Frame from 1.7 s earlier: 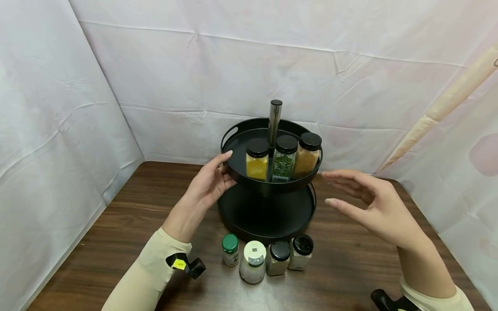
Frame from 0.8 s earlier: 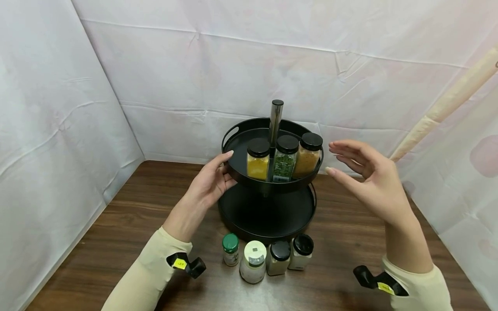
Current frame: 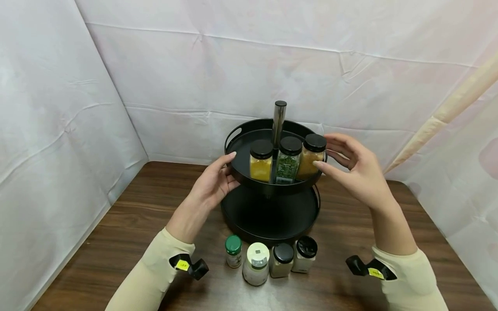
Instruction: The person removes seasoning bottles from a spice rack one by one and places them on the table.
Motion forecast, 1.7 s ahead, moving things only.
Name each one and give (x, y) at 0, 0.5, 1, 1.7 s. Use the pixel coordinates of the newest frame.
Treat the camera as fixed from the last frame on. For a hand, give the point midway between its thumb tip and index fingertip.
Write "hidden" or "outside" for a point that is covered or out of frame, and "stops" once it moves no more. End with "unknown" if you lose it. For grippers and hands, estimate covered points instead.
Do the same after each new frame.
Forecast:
right hand: (322, 151) (314, 147) (307, 151) (307, 153)

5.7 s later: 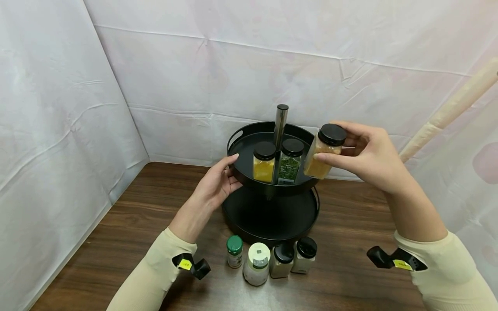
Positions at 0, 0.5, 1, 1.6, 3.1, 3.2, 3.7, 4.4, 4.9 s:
orange-brown spice jar with black lid: (324, 152) (325, 160) (319, 174) (320, 193) (310, 226) (305, 229) (285, 249) (254, 278) (244, 285)
right hand: (322, 146) (322, 156) (315, 171) (318, 189) (306, 224) (302, 229) (280, 248) (247, 280) (235, 286)

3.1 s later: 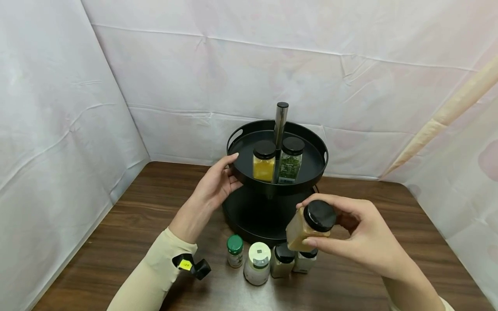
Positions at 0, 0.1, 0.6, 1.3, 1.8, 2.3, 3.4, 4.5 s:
orange-brown spice jar with black lid: (310, 226) (306, 230) (286, 250) (253, 280) (243, 287) (237, 290) (227, 295) (228, 296)
right hand: (307, 225) (303, 229) (280, 249) (246, 282) (234, 287) (228, 291) (217, 298) (217, 295)

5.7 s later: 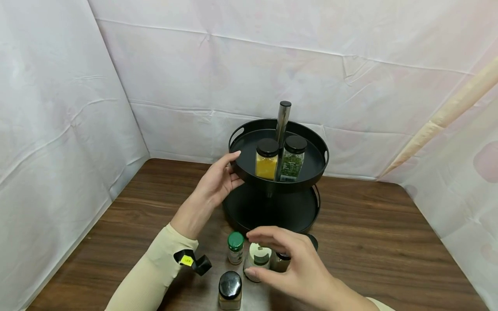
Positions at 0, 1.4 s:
right hand: (249, 253) (306, 182)

